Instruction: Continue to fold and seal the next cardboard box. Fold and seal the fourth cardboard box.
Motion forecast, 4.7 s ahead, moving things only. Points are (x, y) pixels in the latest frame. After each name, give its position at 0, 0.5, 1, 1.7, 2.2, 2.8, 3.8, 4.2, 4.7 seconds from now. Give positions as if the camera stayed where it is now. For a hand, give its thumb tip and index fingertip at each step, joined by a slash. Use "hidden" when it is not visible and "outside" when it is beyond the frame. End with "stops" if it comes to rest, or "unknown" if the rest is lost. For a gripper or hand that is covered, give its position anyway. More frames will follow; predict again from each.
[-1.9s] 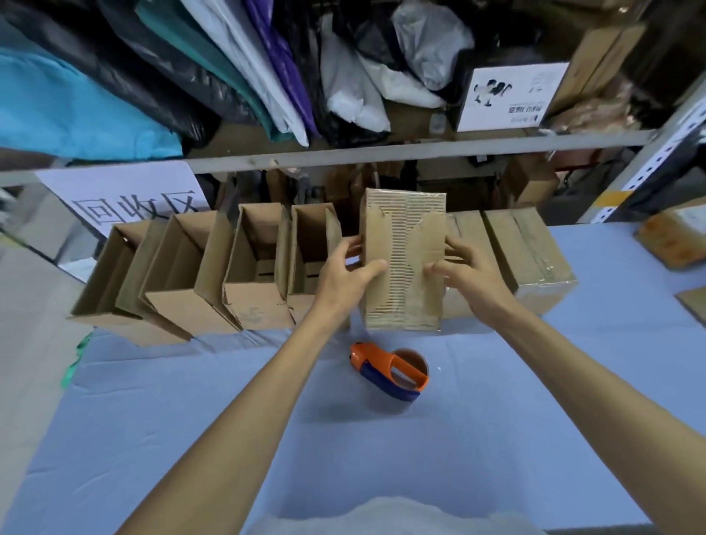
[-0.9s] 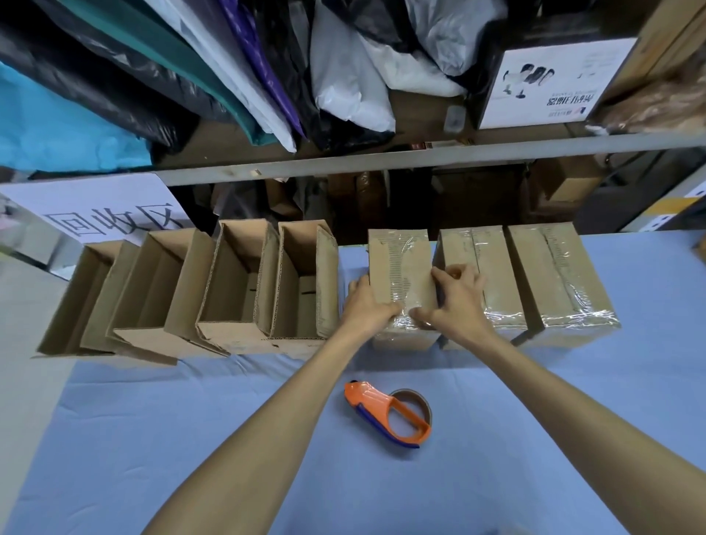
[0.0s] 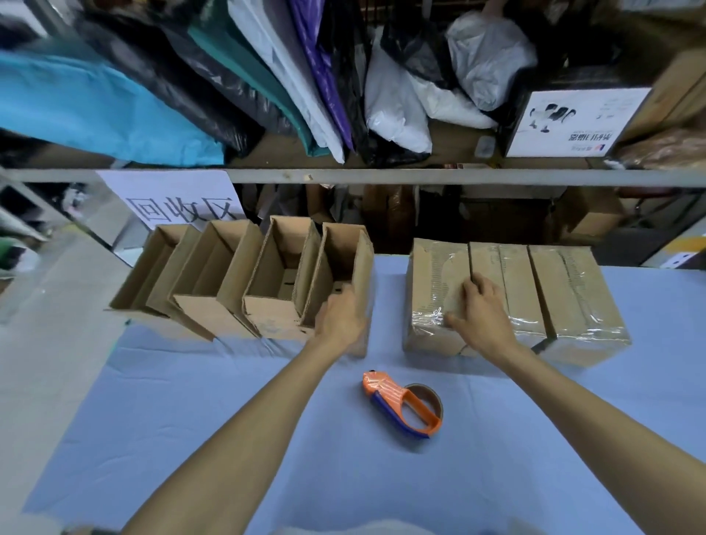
brown cardboard box with flaps: (340, 285) (304, 335) (266, 392) (283, 424) (286, 421) (278, 420) (287, 418) stops
orange and blue tape dispenser: (404, 404) (404, 404) (404, 404) (404, 404) (404, 404) (404, 404) (404, 404) (404, 404) (384, 407)
left hand: (355, 313)/(347, 296) (290, 388)/(286, 379) (215, 431)/(228, 420) (237, 420)/(233, 369) (255, 435)/(255, 383) (253, 415)/(247, 373) (250, 414)/(247, 399) (255, 399)/(234, 378) (254, 396)/(241, 383)
right hand: (444, 315)/(464, 282) (365, 300)/(393, 270) (335, 399)/(333, 374) (332, 431)/(352, 411) (335, 440)/(342, 394) (309, 407)/(328, 385) (322, 436)/(332, 396) (321, 400)/(346, 382) (362, 390)/(380, 396)

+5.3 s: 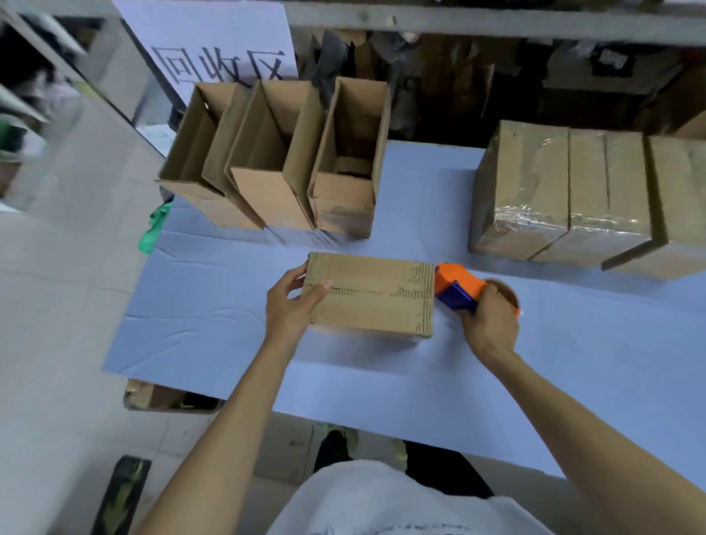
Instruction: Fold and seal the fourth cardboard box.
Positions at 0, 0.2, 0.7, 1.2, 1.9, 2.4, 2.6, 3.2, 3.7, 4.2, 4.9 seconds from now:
brown cardboard box with flaps: (370, 296) (378, 297) (432, 307) (425, 316) (425, 316) (425, 316) (425, 316) (425, 316) (425, 316) (425, 314) (370, 304)
orange and blue tape dispenser: (472, 292) (497, 276) (499, 264) (451, 269) (435, 271) (425, 285) (427, 287) (432, 289) (430, 290) (421, 290) (375, 285)
left hand: (328, 281)/(316, 263) (338, 280)/(325, 264) (390, 278)/(376, 261) (400, 238)/(404, 248) (397, 261)/(399, 262) (384, 269)/(385, 267) (382, 264)/(385, 264) (345, 277)/(343, 284) (361, 285)/(366, 284) (384, 274)/(369, 286) (319, 274)/(301, 283)
right hand: (468, 311)/(481, 299) (500, 295)/(512, 282) (483, 290)/(499, 261) (450, 296)/(459, 262) (423, 297)/(444, 254) (417, 306)/(436, 262) (416, 310)/(440, 269) (427, 309)/(449, 274) (425, 306)/(451, 273) (405, 304)/(428, 255) (368, 295)/(380, 248)

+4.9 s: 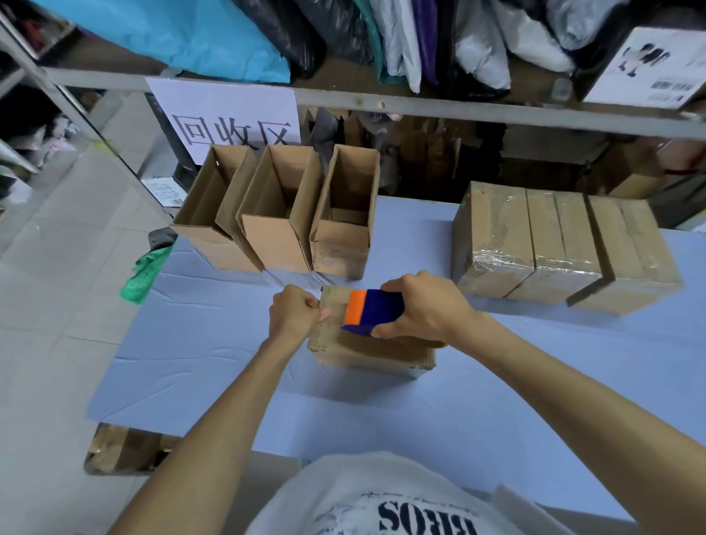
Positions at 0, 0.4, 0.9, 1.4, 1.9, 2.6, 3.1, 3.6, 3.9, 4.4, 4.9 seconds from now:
brown cardboard box with flaps: (371, 338) (383, 335) (389, 337) (391, 335) (382, 329) (379, 326) (378, 326) (378, 328) (381, 332) (378, 334) (373, 335)
orange and blue tape dispenser: (382, 313) (445, 327) (460, 329) (516, 341) (506, 335) (495, 333) (482, 329) (481, 328) (472, 329) (486, 339) (486, 339)
left hand: (321, 312)/(306, 319) (329, 309)/(324, 313) (376, 326)/(380, 321) (371, 324)/(381, 322) (428, 333)/(428, 321) (427, 328)/(423, 321) (439, 318)/(430, 299) (446, 313)/(426, 281) (348, 301)/(336, 277) (335, 301)/(322, 310) (328, 306)/(315, 306)
right hand: (371, 327)/(379, 286) (432, 344)/(438, 301) (443, 347)/(446, 301) (505, 365)/(501, 321) (497, 358)/(493, 309) (481, 347)/(486, 323) (473, 357)/(484, 322) (474, 352)/(472, 310) (472, 352)/(475, 339) (423, 313)/(442, 333) (421, 319)/(438, 344)

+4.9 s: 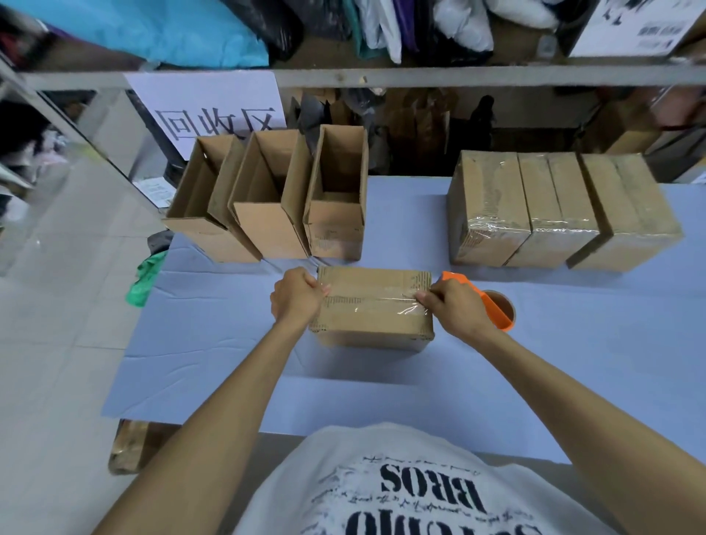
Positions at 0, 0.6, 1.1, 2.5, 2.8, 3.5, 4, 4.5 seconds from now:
brown cardboard box with flaps: (372, 308) (367, 329) (363, 338) (334, 341) stops
orange and blue tape dispenser: (483, 302) (483, 302) (482, 299) (459, 280) (443, 283) (422, 267) (456, 268) (466, 273)
left hand: (326, 285)/(313, 286) (399, 315)/(362, 259) (407, 333)/(368, 270) (407, 278)/(420, 268) (389, 262)/(393, 269) (371, 270)/(377, 279) (344, 268)/(352, 275) (363, 276)/(365, 280)
right hand: (419, 290)/(438, 311) (409, 295)/(420, 307) (436, 302)/(436, 294) (466, 304)/(465, 268) (454, 297)/(445, 261) (413, 291)/(423, 258) (449, 291)/(462, 266) (459, 292)/(467, 271)

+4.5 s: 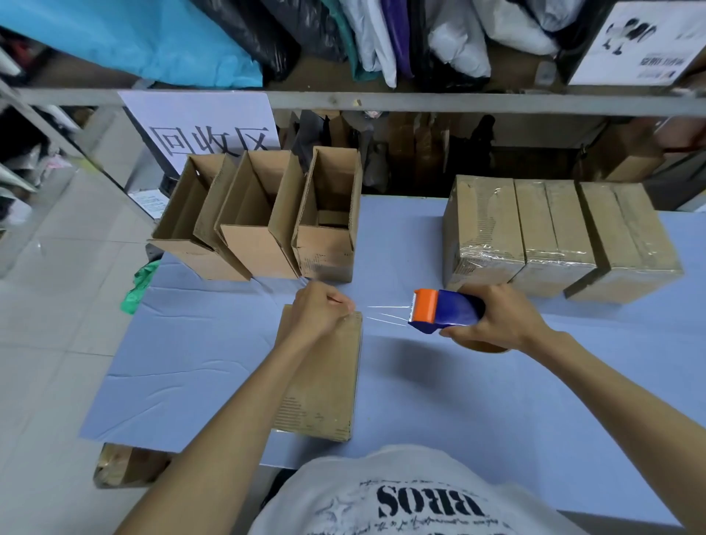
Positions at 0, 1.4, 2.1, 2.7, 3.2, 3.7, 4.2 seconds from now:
brown cardboard box with flaps: (318, 373) (315, 373) (352, 374) (301, 368) (305, 362) stops
orange and blue tape dispenser: (452, 312) (442, 318) (425, 311) (361, 306) (414, 333) (414, 312) (427, 333)
left hand: (349, 305)/(351, 311) (366, 316)/(333, 293) (368, 325)/(354, 302) (351, 346)/(320, 296) (352, 338)/(324, 292) (350, 342)/(323, 292) (352, 326)/(304, 288)
right hand: (446, 329)/(456, 305) (433, 340)/(451, 315) (410, 325)/(419, 284) (346, 309)/(365, 275) (402, 340)/(419, 316) (417, 323)/(419, 287) (400, 332)/(405, 326)

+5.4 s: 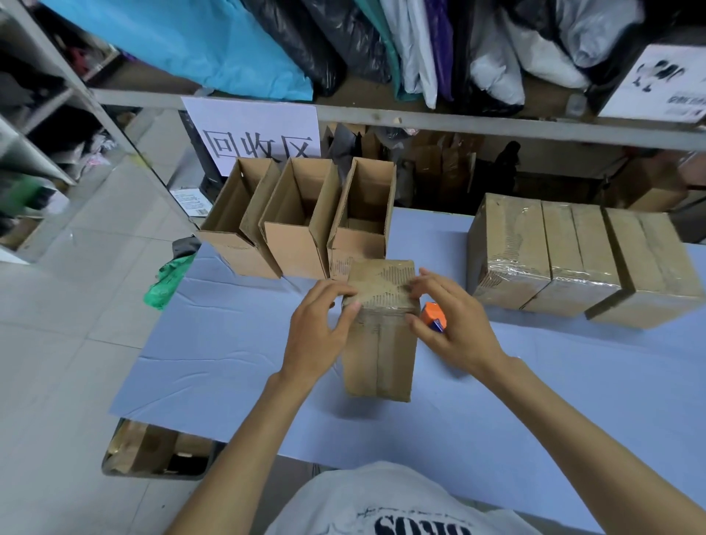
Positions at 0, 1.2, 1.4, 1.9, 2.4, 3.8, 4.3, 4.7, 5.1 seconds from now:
brown cardboard box with flaps: (381, 328) (381, 326) (384, 328) (372, 333) (377, 334) (377, 313) (364, 342) (366, 344) (344, 357)
orange and blue tape dispenser: (437, 321) (437, 321) (437, 321) (437, 321) (437, 321) (437, 321) (437, 321) (455, 312) (447, 309)
left hand: (358, 300)/(358, 292) (349, 293)/(345, 281) (352, 294)/(336, 259) (355, 287)/(341, 267) (353, 278)/(358, 265) (342, 304)/(314, 276) (392, 346)/(345, 298) (410, 363)/(350, 300) (387, 378)/(332, 311)
right hand: (408, 315)/(412, 299) (405, 295)/(423, 260) (409, 296)/(426, 269) (445, 330)/(424, 312) (404, 294)/(403, 301) (407, 319)/(408, 289) (399, 360)/(400, 338) (447, 357)/(463, 341) (446, 344)/(463, 338)

